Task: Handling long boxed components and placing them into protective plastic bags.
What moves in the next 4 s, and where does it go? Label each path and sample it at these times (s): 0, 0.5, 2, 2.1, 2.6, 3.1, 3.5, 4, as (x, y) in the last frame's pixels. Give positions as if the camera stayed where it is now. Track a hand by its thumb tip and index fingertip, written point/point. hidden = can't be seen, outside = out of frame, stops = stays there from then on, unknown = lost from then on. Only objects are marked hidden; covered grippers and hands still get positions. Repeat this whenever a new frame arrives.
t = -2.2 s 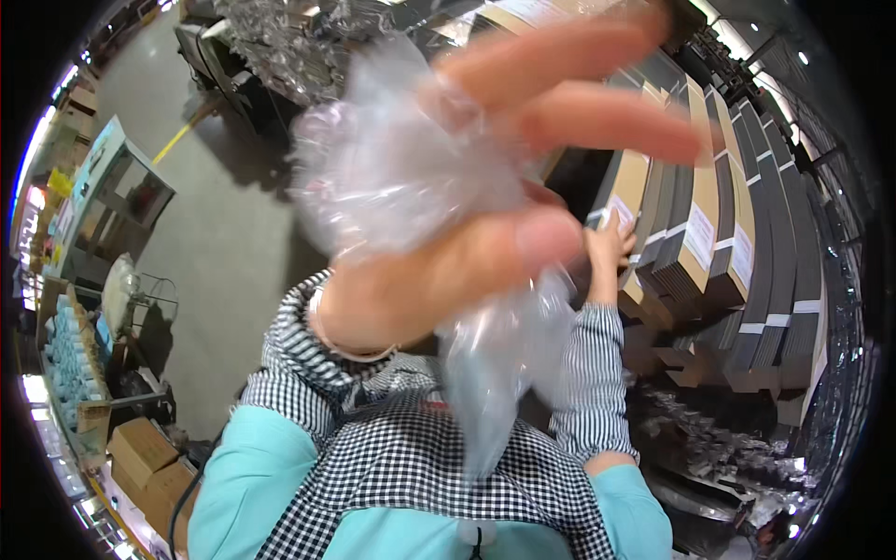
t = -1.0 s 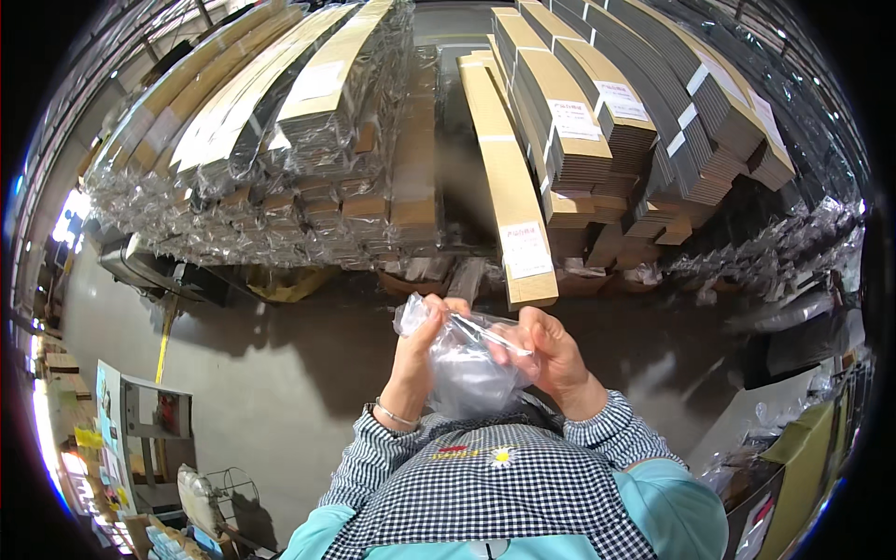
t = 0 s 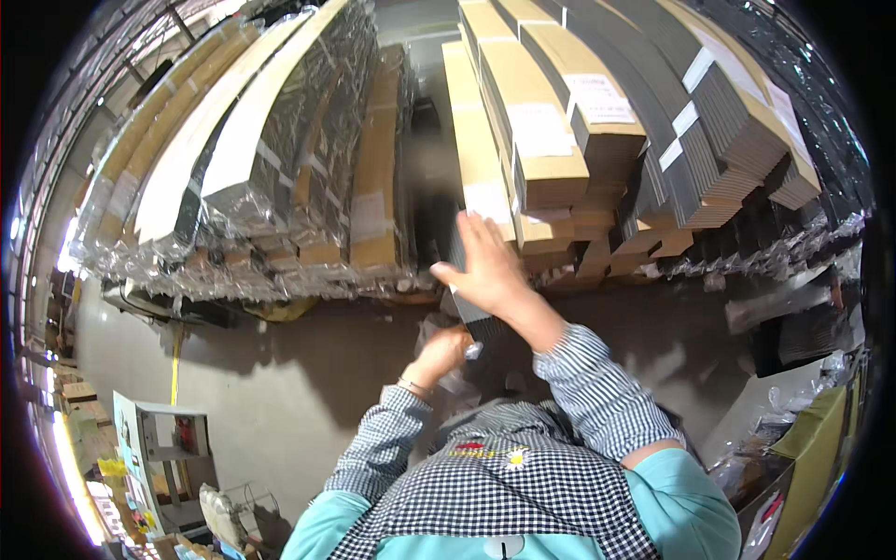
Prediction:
bunch of clear plastic bags: (459, 357) (442, 366) (423, 440) (426, 432) (475, 393) (467, 376) (453, 317) (460, 320)
long strapped cardboard bundle: (476, 161) (448, 225) (486, 210) (486, 210) (486, 210) (486, 210) (477, 197) (489, 207)
left hand: (464, 347)/(471, 343) (459, 370)/(459, 363) (435, 449)/(431, 445) (430, 434)/(428, 431) (470, 386)/(478, 380) (480, 362)/(477, 355) (471, 298)/(470, 298) (473, 292)/(487, 299)
right hand: (460, 270)/(481, 215) (476, 274)/(483, 218) (479, 446)/(473, 424) (491, 444)/(492, 431) (550, 375)/(549, 374) (545, 345)/(544, 339) (538, 292)/(538, 286) (534, 284)/(532, 296)

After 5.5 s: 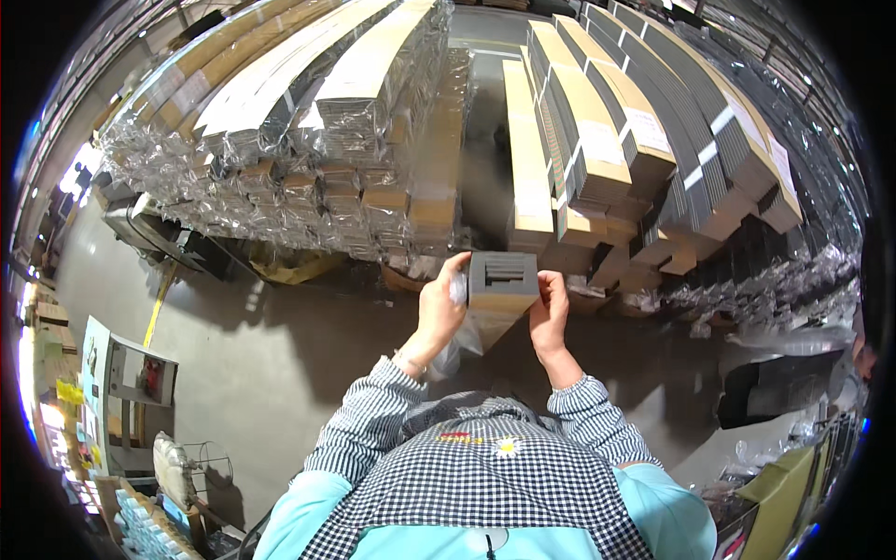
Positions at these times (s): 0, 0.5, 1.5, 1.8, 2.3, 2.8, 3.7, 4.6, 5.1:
bunch of clear plastic bags: (455, 329) (459, 360) (411, 319) (414, 301) (416, 250) (411, 256) (443, 331) (497, 353) (485, 329)
long strapped cardboard bundle: (501, 291) (494, 355) (513, 130) (483, 120) (437, 119) (446, 118) stops
long strapped cardboard bundle: (525, 147) (525, 147) (525, 147) (525, 147) (525, 147) (515, 117) (531, 192) stops
left hand: (466, 293)/(468, 259) (466, 338)/(473, 313) (421, 253)/(427, 241) (423, 256)/(424, 249) (431, 237)/(435, 226) (401, 227)/(407, 221) (431, 304)/(425, 287) (495, 348)/(501, 345) (503, 319)/(495, 304)
right hand: (532, 287)/(532, 284) (522, 332)/(523, 330) (504, 212)/(516, 197) (501, 57)/(500, 62) (472, 104)/(458, 107) (516, 212)/(534, 189) (511, 285)/(511, 282) (561, 350)/(562, 348) (556, 310)/(556, 307)

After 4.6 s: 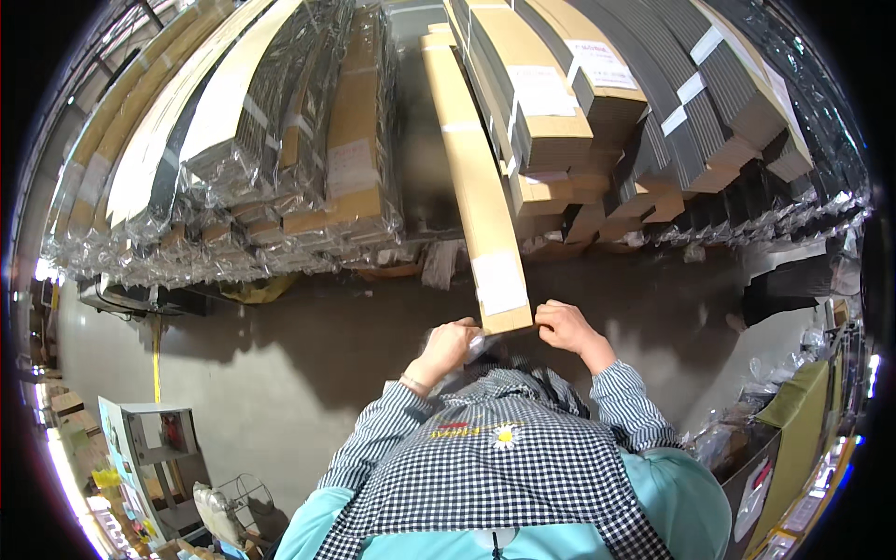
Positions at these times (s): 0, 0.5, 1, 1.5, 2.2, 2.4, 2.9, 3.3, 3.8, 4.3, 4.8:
bunch of clear plastic bags: (473, 347) (455, 323) (442, 284) (445, 290) (433, 349) (432, 357) (432, 350) (373, 462) (344, 405) (337, 352) (337, 316)
long strapped cardboard bundle: (475, 168) (470, 162) (459, 161) (460, 157) (443, 243) (448, 324) (457, 362) (449, 324) (409, 91) (354, 78) (329, 105)
long strapped cardboard bundle: hidden hidden hidden hidden (453, 99) (453, 99) (453, 99) (453, 99) (453, 99) (453, 99) (423, 81)
left hand: (469, 343)/(476, 337) (472, 306)/(461, 290) (462, 257)/(453, 252) (451, 258)/(452, 259) (428, 316)/(420, 295) (426, 334)/(418, 311) (435, 339)/(433, 331) (331, 417)/(343, 418) (311, 348)/(314, 316) (318, 305)/(325, 292) (321, 279)/(320, 271)
right hand: (542, 329)/(543, 326) (528, 285)/(528, 281) (515, 244)/(513, 246) (511, 236)/(504, 237) (492, 283)/(481, 275) (478, 303)/(474, 296) (490, 298)/(492, 294) (463, 388)/(464, 348) (446, 284)/(458, 252) (392, 38)/(390, 47) (441, 164)/(446, 145)

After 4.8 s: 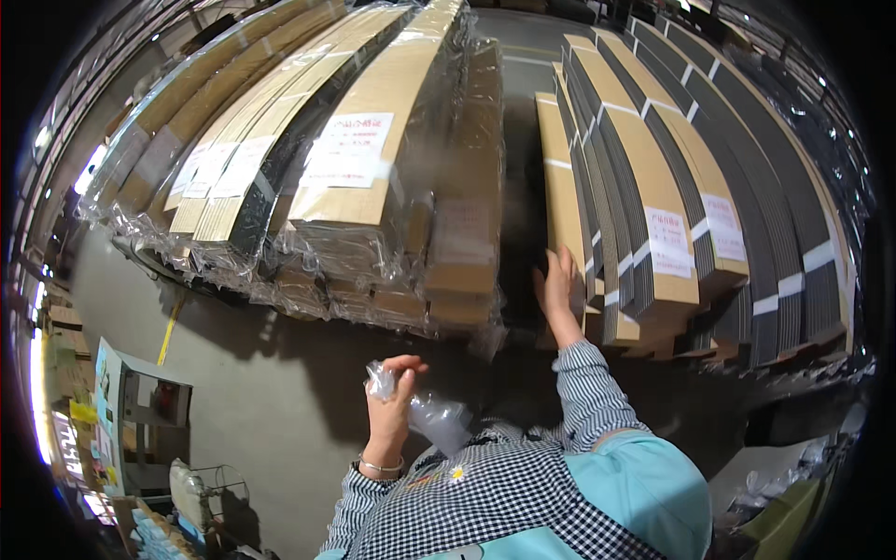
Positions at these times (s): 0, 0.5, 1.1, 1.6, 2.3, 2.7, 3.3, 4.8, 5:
bunch of clear plastic bags: (424, 410) (408, 445) (431, 498) (483, 468) (514, 487) (497, 449) (509, 429) (510, 364) (510, 367)
long strapped cardboard bundle: (561, 189) (563, 242) (562, 300) (562, 300) (562, 300) (562, 300) (562, 300) (570, 266) (579, 262)
left hand: (417, 371)/(417, 360) (394, 411)/(375, 388) (427, 477)/(404, 448) (461, 430)/(463, 433) (491, 452)/(500, 460) (498, 447)/(501, 444) (524, 412)/(519, 407) (533, 371)/(536, 370) (526, 361)/(530, 352)
right hand: (543, 266)/(553, 248) (553, 331)/(572, 301) (486, 483)/(495, 478) (539, 451)/(542, 454) (585, 456)/(580, 467) (559, 457)/(558, 453) (573, 421)/(573, 417) (572, 354)/(569, 352) (582, 352)/(579, 349)

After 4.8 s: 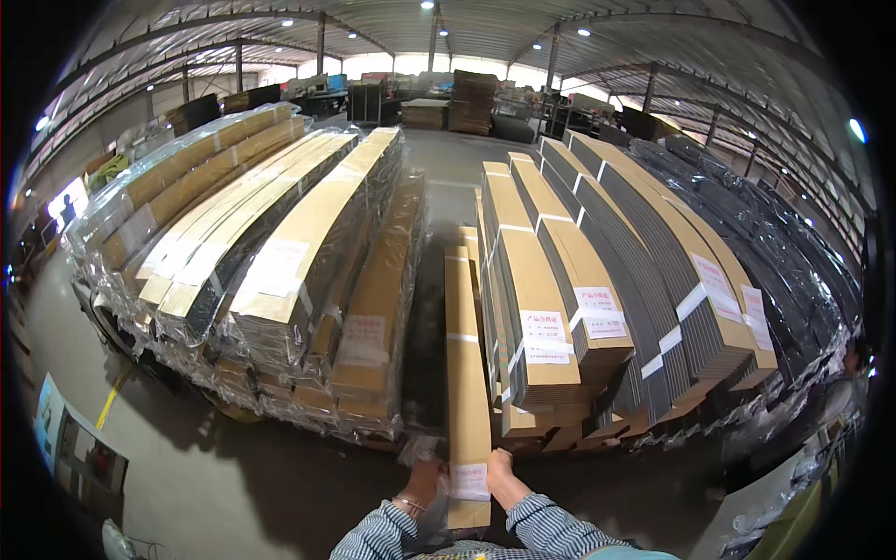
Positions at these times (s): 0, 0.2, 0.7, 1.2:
bunch of clear plastic bags: (427, 462) (421, 461) (413, 490) (400, 524)
long strapped cardboard bundle: (466, 367) (464, 359) (480, 373) (440, 537)
left hand: (448, 466)/(450, 464) (432, 452)/(436, 445) (425, 507)/(423, 492) (409, 522)/(404, 496)
right hand: (489, 450)/(485, 448) (493, 444)/(490, 442) (477, 491)/(472, 483) (468, 507)/(464, 504)

